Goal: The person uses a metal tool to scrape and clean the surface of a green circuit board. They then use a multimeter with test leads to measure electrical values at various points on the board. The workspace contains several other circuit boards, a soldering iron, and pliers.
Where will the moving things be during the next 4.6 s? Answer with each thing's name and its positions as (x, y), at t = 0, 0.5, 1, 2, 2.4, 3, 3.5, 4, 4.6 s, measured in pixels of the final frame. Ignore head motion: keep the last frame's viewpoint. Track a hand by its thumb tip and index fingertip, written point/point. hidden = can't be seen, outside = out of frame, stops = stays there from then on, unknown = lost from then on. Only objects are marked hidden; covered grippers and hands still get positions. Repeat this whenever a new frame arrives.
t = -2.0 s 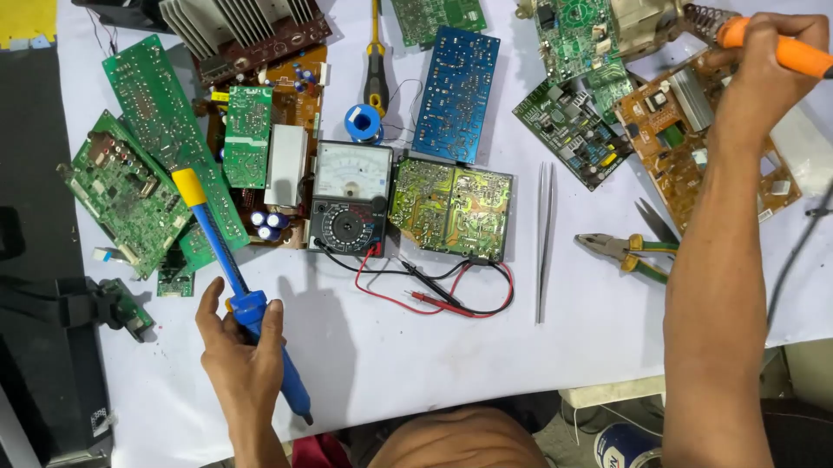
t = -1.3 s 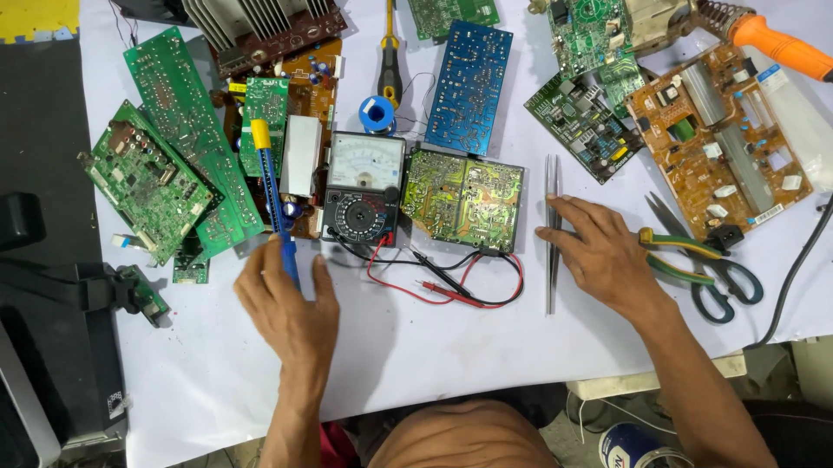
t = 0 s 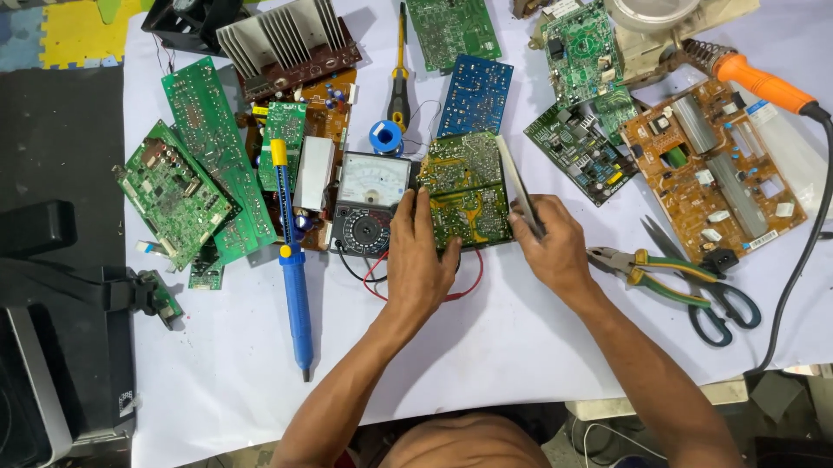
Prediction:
long metal tweezers: (519, 189) (577, 178) (559, 227) (568, 223) (563, 221) (564, 220) (561, 216) (569, 210) (571, 206)
left hand: (456, 240)/(423, 188) (477, 254)/(434, 200) (480, 250)/(431, 190) (475, 246)/(434, 192) (475, 246)/(435, 193) (483, 246)/(429, 194) (475, 245)/(436, 195) (474, 246)/(436, 198) (468, 248)/(437, 198)
right hand: (513, 211)/(520, 213) (525, 181)/(514, 185) (493, 198)/(501, 184) (501, 183)/(506, 173) (500, 185)/(504, 172) (500, 189)/(501, 174) (500, 187)/(502, 171) (503, 185)/(501, 171) (504, 182)/(503, 170)

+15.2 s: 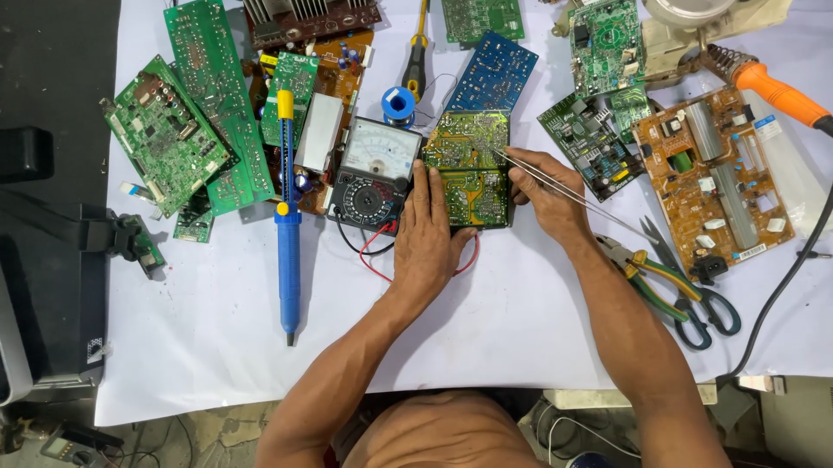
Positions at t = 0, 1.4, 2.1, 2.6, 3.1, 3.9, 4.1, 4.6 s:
green and yellow circuit board: (470, 169) (465, 166) (466, 155) (468, 140) stops
left hand: (472, 232)/(434, 170) (471, 227)/(430, 169) (450, 215)/(441, 170) stops
right hand: (512, 170)/(509, 153) (501, 183)/(494, 169) stops

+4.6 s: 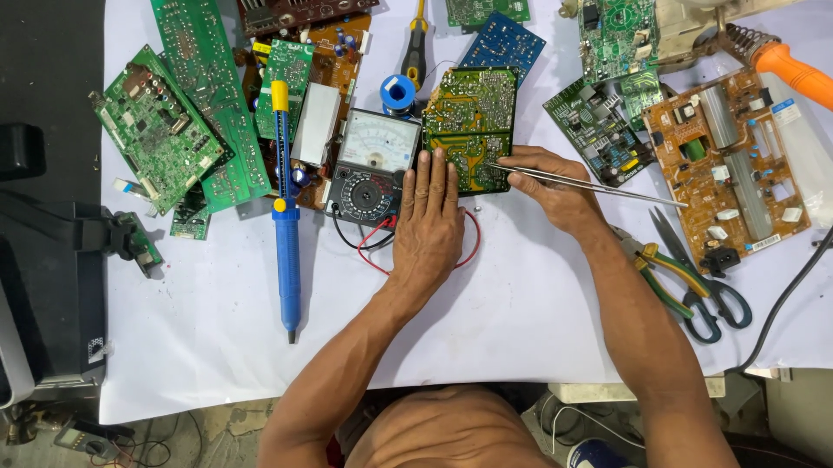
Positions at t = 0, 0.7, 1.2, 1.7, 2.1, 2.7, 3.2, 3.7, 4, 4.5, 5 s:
long metal tweezers: (588, 185) (590, 183) (598, 175) (602, 173) (604, 170) (604, 170) (604, 169) (598, 177) (598, 174) stops
right hand: (509, 176)/(502, 158) (511, 179)/(503, 161) (509, 183)/(503, 170) (513, 179)/(510, 171) (516, 171)/(513, 165) (512, 174)/(510, 170) (515, 171)/(511, 167) (516, 169)/(512, 158) (511, 176)/(509, 168) (510, 180)/(509, 175) (514, 171)/(511, 168)

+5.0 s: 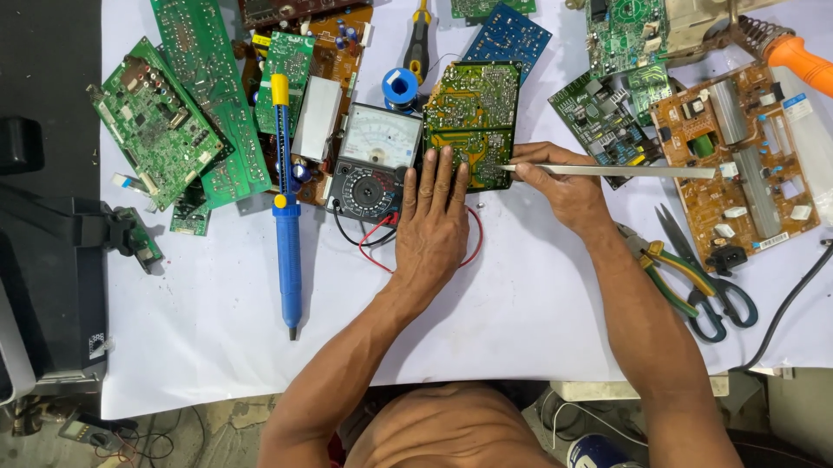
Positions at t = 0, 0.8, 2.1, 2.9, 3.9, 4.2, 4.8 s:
long metal tweezers: (609, 170) (611, 163) (602, 177) (600, 176) (594, 179) (591, 180) (597, 178)
right hand: (517, 167)/(514, 165) (519, 164)/(513, 164) (516, 164)/(514, 159) (511, 168)/(511, 172) (507, 176)/(509, 176) (508, 171)/(509, 172) (510, 173)/(513, 182)

